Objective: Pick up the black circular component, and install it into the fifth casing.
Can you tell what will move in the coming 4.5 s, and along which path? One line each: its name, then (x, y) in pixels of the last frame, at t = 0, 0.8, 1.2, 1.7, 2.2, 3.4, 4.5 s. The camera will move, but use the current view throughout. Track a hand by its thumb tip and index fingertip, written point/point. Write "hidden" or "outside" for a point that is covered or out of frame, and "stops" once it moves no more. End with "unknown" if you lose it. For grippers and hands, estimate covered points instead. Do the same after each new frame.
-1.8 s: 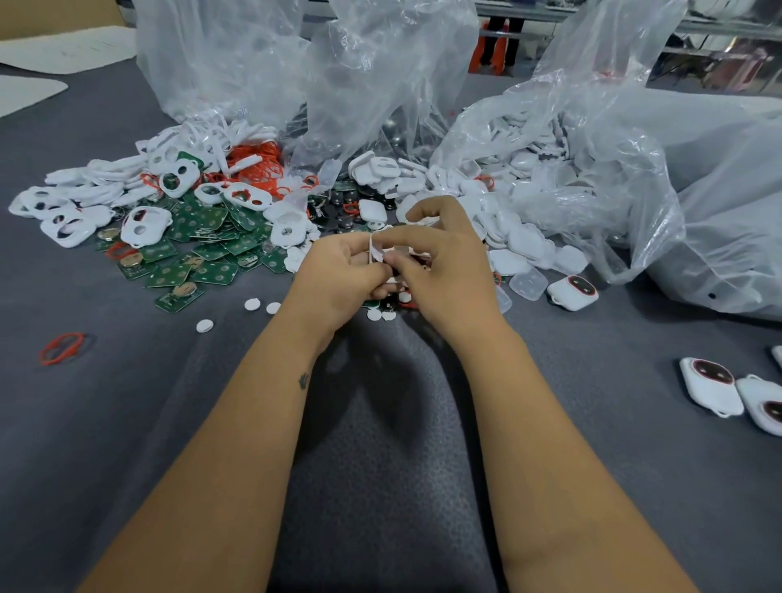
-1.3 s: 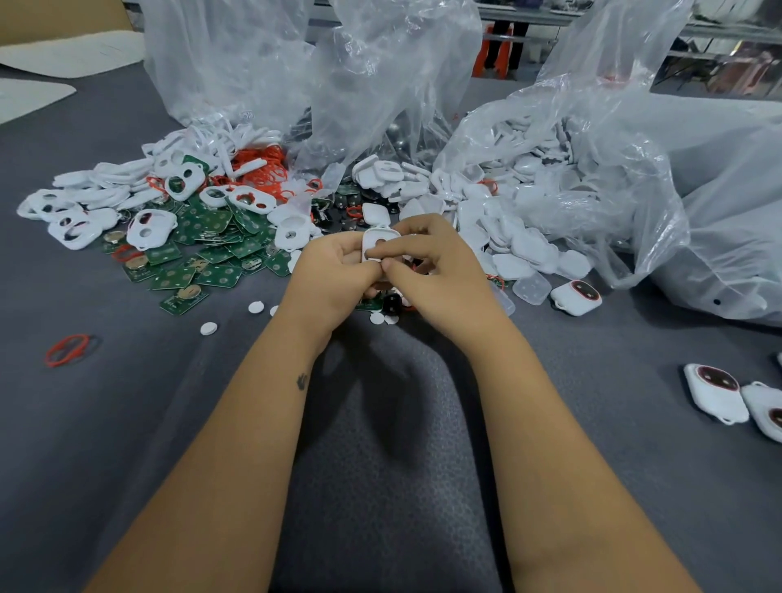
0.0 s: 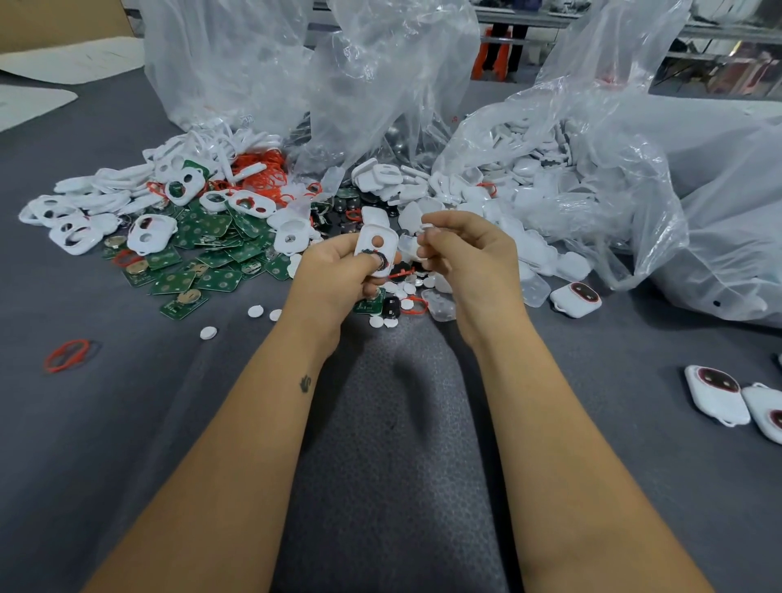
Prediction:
white front casing with black and red oval: (376, 249) (384, 251) (384, 253) (383, 253) (383, 250) (388, 255) (398, 266)
small round button: (426, 227) (406, 234) (402, 242) (400, 241) (402, 241) hidden hidden
left hand: (372, 262)/(391, 243) (381, 260)/(394, 240) (384, 263)/(400, 238) (384, 262)/(399, 242) (383, 256)/(398, 234) (392, 265)/(411, 242) (401, 269)/(411, 265)
right hand: (428, 236)/(421, 223) (411, 240)/(406, 228) (406, 249)/(400, 238) (403, 247)/(400, 238) (402, 250)/(404, 233) (406, 248)/(399, 242) (409, 261)/(408, 247)

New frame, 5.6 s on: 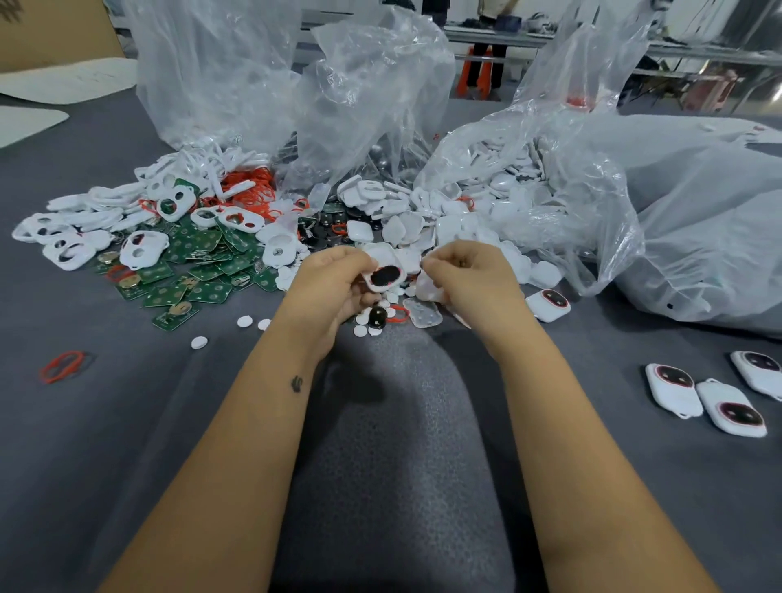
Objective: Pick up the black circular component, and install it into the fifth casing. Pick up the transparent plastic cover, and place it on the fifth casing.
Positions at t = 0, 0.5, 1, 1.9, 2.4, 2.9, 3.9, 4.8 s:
white front casing with black and red oval: (382, 268) (365, 257) (355, 261) (363, 267) (367, 268) (372, 269) (373, 270) (336, 259)
transparent plastic cover: (423, 313) (434, 272) (447, 228) (404, 259) (394, 246) (376, 262) (375, 268) (339, 258)
left hand: (374, 266)/(377, 266) (359, 259)/(372, 247) (351, 264)/(364, 253) (361, 272)/(378, 256) (365, 270)/(381, 253) (337, 245)/(379, 252) (365, 266)/(382, 251) (320, 250)/(342, 249)
right hand: (425, 263)/(421, 269) (421, 306)/(420, 304) (439, 247)/(432, 249) (417, 263)/(421, 254) (410, 256)/(412, 249) (397, 264)/(399, 260) (398, 252)/(398, 256) (408, 252)/(395, 257)

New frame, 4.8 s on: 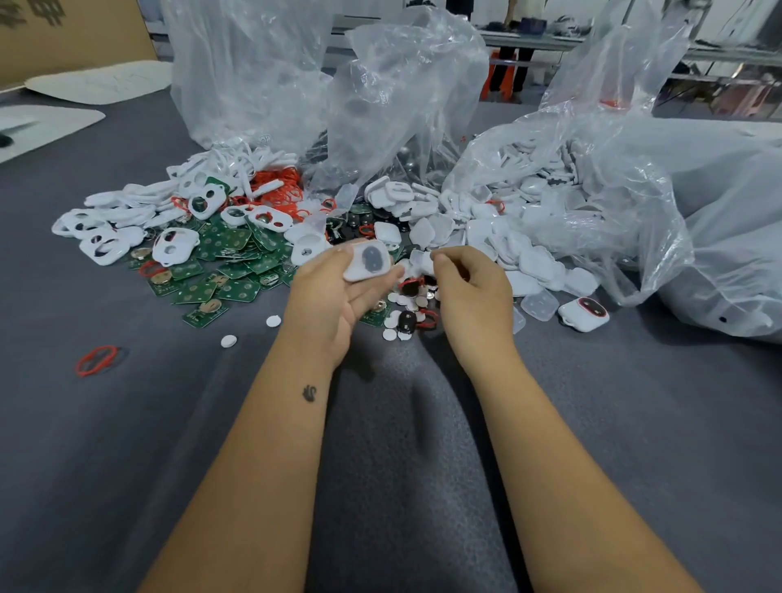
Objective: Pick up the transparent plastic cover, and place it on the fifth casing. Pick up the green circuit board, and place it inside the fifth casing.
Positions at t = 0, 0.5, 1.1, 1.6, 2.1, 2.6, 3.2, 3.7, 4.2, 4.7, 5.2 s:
white front casing with black and red oval: (367, 260) (286, 241) (368, 255) (390, 265) (396, 270) (406, 274) (408, 276) (410, 274) (410, 272) (400, 276) (393, 266)
transparent plastic cover: (369, 259) (288, 240) (371, 254) (393, 265) (399, 269) hidden hidden hidden hidden hidden hidden
green circuit board: hidden (375, 302) (418, 272) (445, 256) (433, 251) (417, 268) (414, 273) (413, 271) (413, 270) (403, 273) (394, 264)
left hand: (350, 250)/(373, 250) (268, 235)/(284, 227) (357, 248)/(371, 239) (378, 257)/(404, 252) (379, 258)/(412, 257) (396, 263)/(423, 260) (402, 267)/(423, 257) (413, 268)/(429, 251) (409, 268)/(428, 256) (402, 269)/(415, 258) (394, 260)/(405, 250)
right hand: (440, 255)/(428, 260) (360, 314)/(366, 294) (412, 280)/(424, 256) (439, 263)/(452, 237) (439, 258)/(441, 245) (433, 261)/(430, 254) (427, 268)/(427, 258) (429, 268)/(432, 259) (428, 269)/(421, 272) (457, 260)/(445, 257) (516, 257)/(515, 254)

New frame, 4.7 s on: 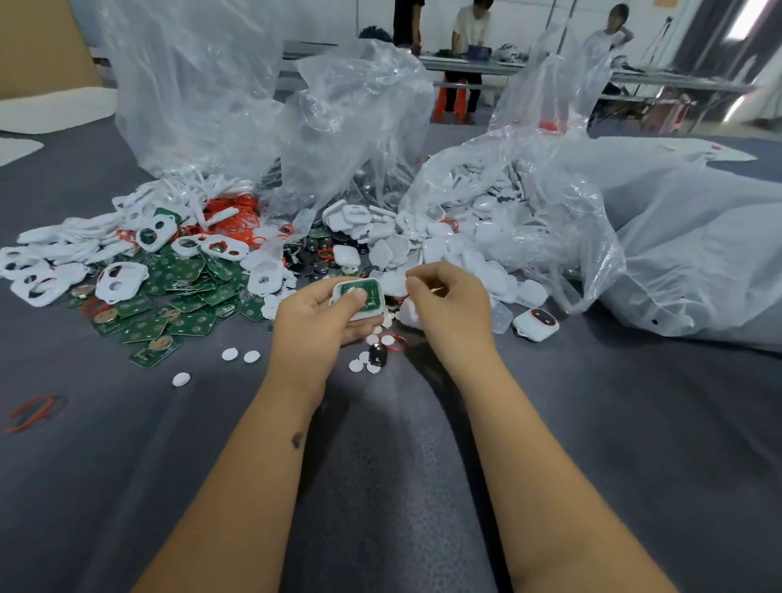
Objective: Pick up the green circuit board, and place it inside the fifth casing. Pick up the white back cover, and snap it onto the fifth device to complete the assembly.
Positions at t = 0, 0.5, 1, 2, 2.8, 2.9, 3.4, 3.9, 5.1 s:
white front casing with black and red oval: (358, 298) (351, 289) (349, 292) (335, 288) (339, 282) (340, 283) (330, 295) (333, 280) (359, 301)
green circuit board: (360, 296) (352, 287) (353, 291) (331, 281) (341, 276) (342, 277) (338, 276) (334, 275) hidden
white back cover: hidden (470, 276) (390, 268) (353, 271) (362, 290) (361, 289) (337, 298) (368, 270) (364, 296)
left hand: (360, 291)/(371, 280) (351, 283)/(361, 273) (349, 284)/(360, 277) (348, 281)/(358, 271) (346, 284)/(356, 272) (349, 286)/(357, 273) (349, 307)/(355, 287) (335, 274)/(346, 268) (320, 268)/(373, 283)
right hand: (413, 280)/(401, 277) (470, 273)/(469, 270) (409, 262)/(402, 254) (368, 292)/(367, 265) (370, 289)/(365, 272) (370, 290)/(366, 270) (337, 324)/(336, 282) (379, 299)/(361, 258) (368, 319)/(361, 270)

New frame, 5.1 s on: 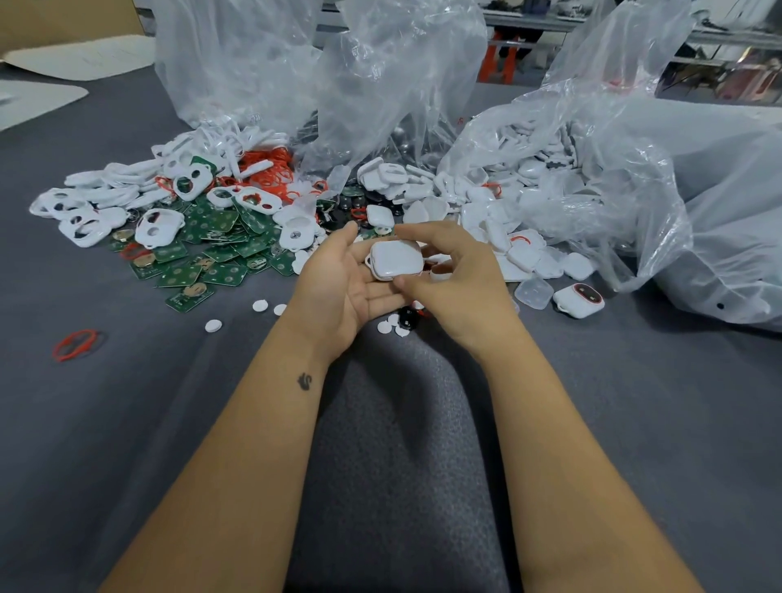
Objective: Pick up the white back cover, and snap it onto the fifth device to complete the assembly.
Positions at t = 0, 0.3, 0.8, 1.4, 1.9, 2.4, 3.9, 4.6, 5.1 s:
white front casing with black and red oval: (392, 263) (395, 267) (399, 267) (406, 265) (408, 256) (409, 258) (412, 241) (400, 227) (416, 237)
white back cover: (397, 258) (398, 263) (401, 265) (407, 261) (407, 254) (408, 255) (409, 239) hidden hidden
left hand: (354, 225)/(407, 245) (379, 237)/(408, 247) (395, 254)/(416, 249) (397, 252)/(420, 241) (403, 245)/(424, 228) (401, 243)/(426, 232) (394, 239)/(400, 223) (393, 243)/(382, 209) (383, 239)/(405, 231)
right hand: (400, 282)/(396, 230) (399, 286)/(392, 239) (400, 286)/(390, 239) (441, 230)/(417, 246) (425, 230)/(401, 243) (422, 229)/(403, 243) (421, 236)/(407, 219) (430, 247)/(428, 212) (421, 251)/(415, 232)

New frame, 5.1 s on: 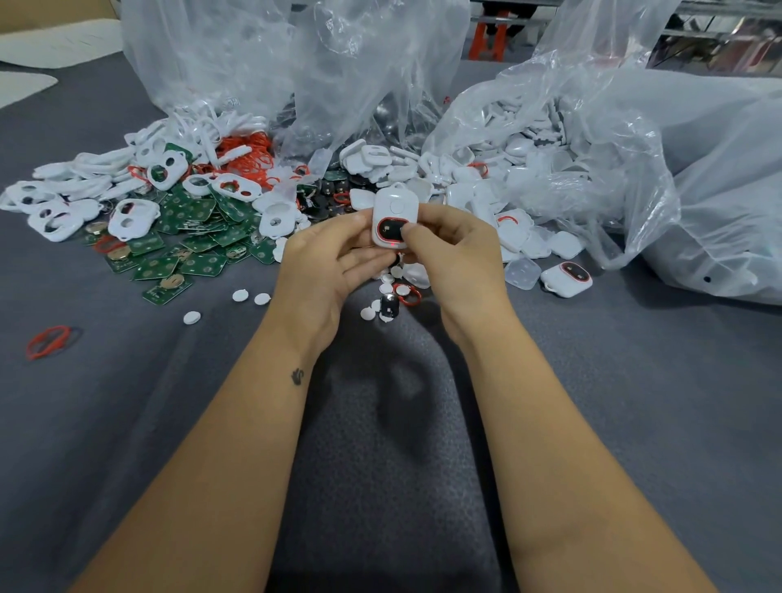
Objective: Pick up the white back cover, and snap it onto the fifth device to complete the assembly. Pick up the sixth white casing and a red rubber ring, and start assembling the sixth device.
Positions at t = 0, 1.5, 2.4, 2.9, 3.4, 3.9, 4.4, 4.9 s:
white front casing with black and red oval: (395, 218) outside hidden hidden hidden hidden hidden hidden
white front casing with empty holes: (133, 218) (133, 218) (133, 218) (133, 218) (157, 216) (255, 188) (322, 198) (342, 215)
red rubber ring: hidden hidden hidden hidden hidden hidden (393, 252) (400, 221)
left hand: (364, 222)/(385, 213) (616, 364)/(643, 374) (241, 255)/(253, 216) (242, 214)/(255, 189) (145, 229)/(146, 204) (276, 193)/(275, 199) (316, 209)/(322, 186) (340, 224)/(344, 202)
right hand: (403, 234)/(396, 213) (726, 361)/(685, 338) (312, 265)/(314, 259) (316, 263)/(313, 254) (316, 266)/(313, 254) (357, 208)/(337, 203) (410, 262)/(392, 248) (400, 216)/(395, 215)

